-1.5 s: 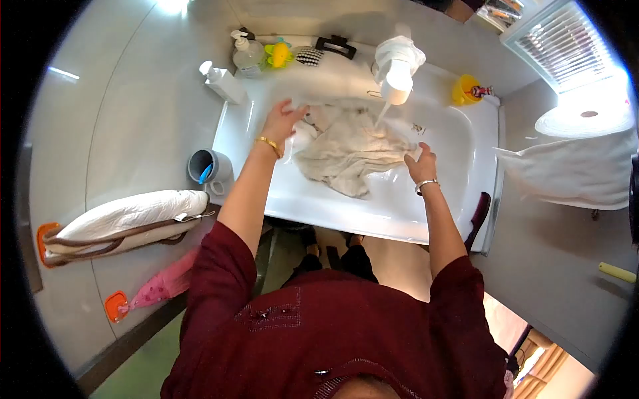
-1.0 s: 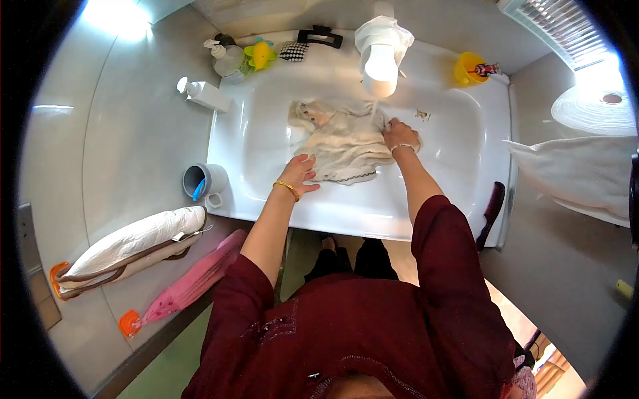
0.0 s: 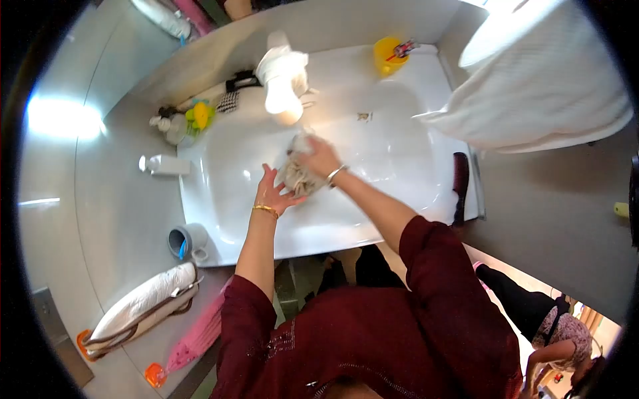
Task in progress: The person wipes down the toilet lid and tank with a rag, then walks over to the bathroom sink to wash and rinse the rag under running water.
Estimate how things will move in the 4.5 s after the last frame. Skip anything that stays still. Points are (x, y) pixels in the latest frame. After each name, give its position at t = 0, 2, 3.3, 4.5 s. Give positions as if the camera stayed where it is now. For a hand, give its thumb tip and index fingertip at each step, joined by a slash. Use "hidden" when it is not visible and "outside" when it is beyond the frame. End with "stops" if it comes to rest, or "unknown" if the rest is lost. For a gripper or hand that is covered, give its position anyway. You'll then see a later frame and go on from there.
off-white rag: (302, 172) (267, 177) (189, 139) (310, 167)
left hand: (266, 164)/(277, 172) (153, 136)/(151, 122) (152, 132)/(155, 119) (273, 167)/(274, 168)
right hand: (296, 158)/(305, 141) (255, 172)/(258, 167) (167, 131)/(172, 125) (374, 141)/(380, 139)

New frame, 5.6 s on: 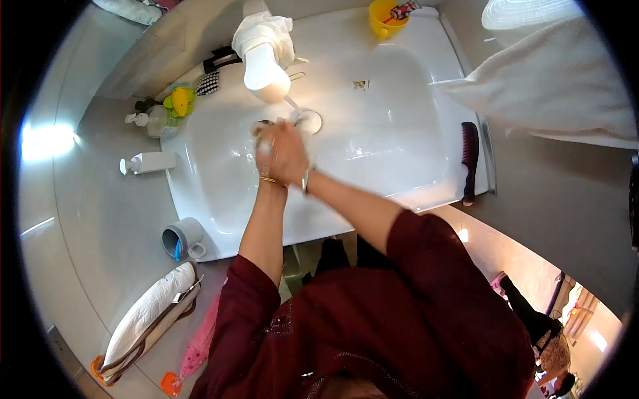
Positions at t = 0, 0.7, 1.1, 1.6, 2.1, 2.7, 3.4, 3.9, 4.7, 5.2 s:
off-white rag: (266, 138) (284, 133) (288, 132) (310, 161) (337, 130) (354, 131) (336, 115) (363, 125) (344, 126) (343, 132)
left hand: (272, 134)/(284, 124) (261, 127)/(283, 120) (266, 141)/(278, 140) (303, 139)/(287, 108) (353, 172)/(341, 139) (354, 159)/(344, 135) (340, 142)/(337, 122) (345, 165)/(343, 147) (351, 152)/(332, 136) (350, 153)/(327, 132)
right hand: (268, 128)/(274, 118) (268, 153)/(271, 135) (279, 152)/(281, 147) (324, 165)/(336, 158) (342, 98)/(347, 88) (337, 105)/(340, 97) (333, 98)/(339, 95) (366, 100)/(373, 80) (338, 97)/(344, 85) (329, 105)/(338, 99)

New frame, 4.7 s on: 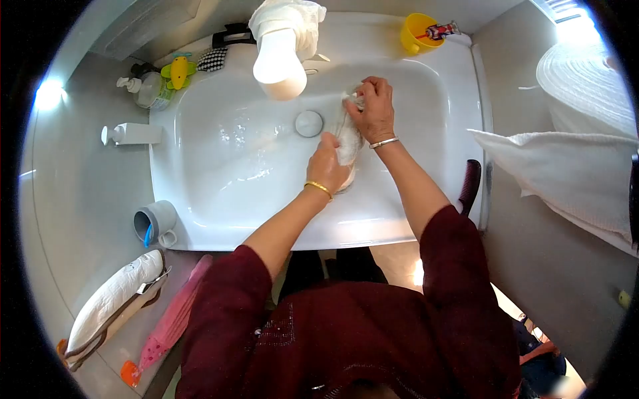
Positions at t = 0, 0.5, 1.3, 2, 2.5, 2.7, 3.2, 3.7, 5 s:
off-white rag: (348, 138) (345, 141) (341, 149) (343, 138) (308, 141) (309, 142) (344, 161) (352, 144) (344, 149)
left hand: (349, 166)/(334, 145) (347, 165)/(328, 138) (349, 167)/(330, 136) (345, 165)/(328, 136) (311, 168)/(294, 145) (312, 166)/(294, 143) (342, 174)/(337, 145) (349, 169)/(339, 139) (347, 171)/(340, 140)
right hand: (349, 105)/(359, 94) (336, 110)/(347, 106) (334, 122)/(339, 123) (340, 104)/(347, 96) (296, 91)/(298, 89) (298, 85)/(302, 92) (343, 161)/(350, 146) (348, 108)/(354, 106) (335, 145)/(340, 140)

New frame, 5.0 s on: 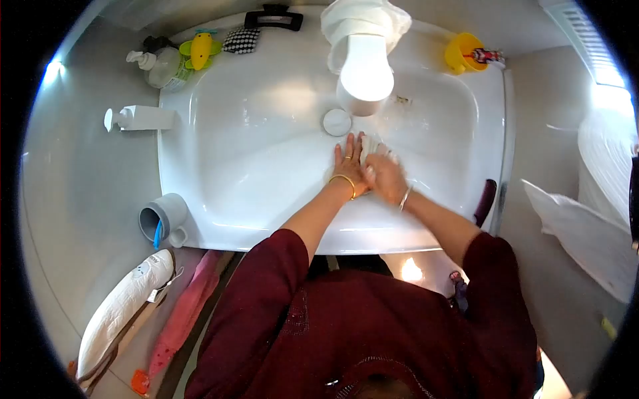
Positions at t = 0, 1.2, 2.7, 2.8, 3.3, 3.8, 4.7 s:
off-white rag: (371, 155) (380, 156) (450, 157) (406, 160) (466, 164) (377, 151) (366, 155)
left hand: (371, 176)/(366, 144) (351, 183)/(350, 162) (396, 194)/(385, 165) (378, 203)/(366, 183) (488, 237)/(495, 188) (343, 198)/(334, 167) (365, 180)/(349, 144)
right hand: (365, 150)/(369, 146) (394, 145)/(406, 124) (519, 112)/(504, 85) (469, 120)/(477, 103) (446, 155)/(412, 135) (417, 122)/(435, 114) (366, 150)/(369, 140)

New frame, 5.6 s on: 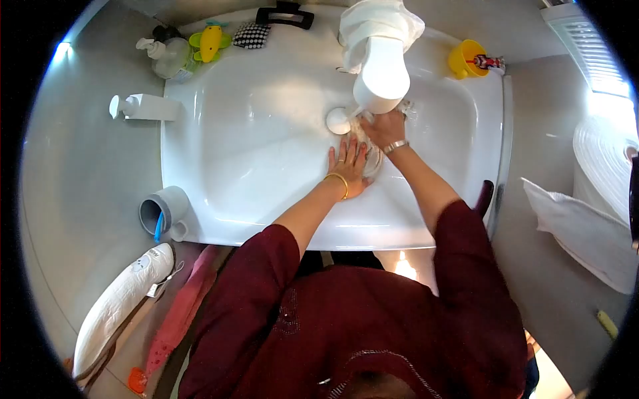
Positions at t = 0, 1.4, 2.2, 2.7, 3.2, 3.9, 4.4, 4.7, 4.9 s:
off-white rag: (369, 150) (459, 148) (359, 156) (370, 147) (371, 147) (405, 191) (373, 201) (361, 219) (369, 235)
left hand: (370, 181)/(361, 146) (380, 156)/(385, 151) (373, 180)/(344, 147) (371, 172)/(348, 145) (380, 182)/(355, 146) (403, 209)/(395, 159) (361, 208)/(365, 183) (332, 214)/(312, 178) (327, 219)/(314, 189)
right hand: (363, 127)/(368, 121) (459, 150)/(484, 147) (368, 153)/(369, 142) (370, 124)/(375, 121) (370, 119)/(379, 106) (413, 188)/(419, 158) (410, 193)/(414, 171) (389, 228)/(394, 166) (392, 235)/(386, 178)

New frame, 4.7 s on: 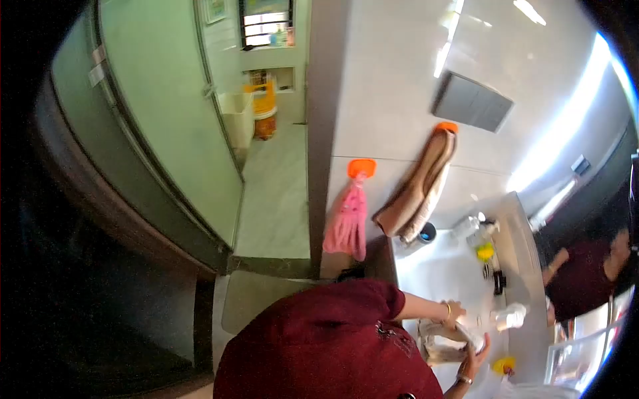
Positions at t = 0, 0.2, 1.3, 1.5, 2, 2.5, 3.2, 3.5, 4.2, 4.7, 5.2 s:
off-white rag: (454, 339) (459, 342) (437, 345) (438, 343) (452, 335) (439, 336) (449, 331) (447, 334) (483, 330) (476, 339) (463, 352)
left hand: (452, 327)/(462, 315) (438, 329)/(443, 319) (412, 321)/(418, 318) (411, 318)/(417, 314) (420, 318)/(420, 316) (420, 320)/(423, 317) (406, 320)/(414, 315) (409, 314)/(410, 312) (469, 308)/(464, 324) (478, 331)/(483, 338) (477, 343)/(476, 351)
right hand: (471, 343)/(487, 334) (468, 346)/(483, 334) (427, 357)/(434, 352) (426, 355)/(436, 349) (475, 330)/(481, 332) (461, 319)/(465, 315) (471, 320)/(475, 314) (467, 330)/(472, 323) (502, 337)/(511, 332) (464, 339)/(472, 342) (484, 345)/(481, 348)

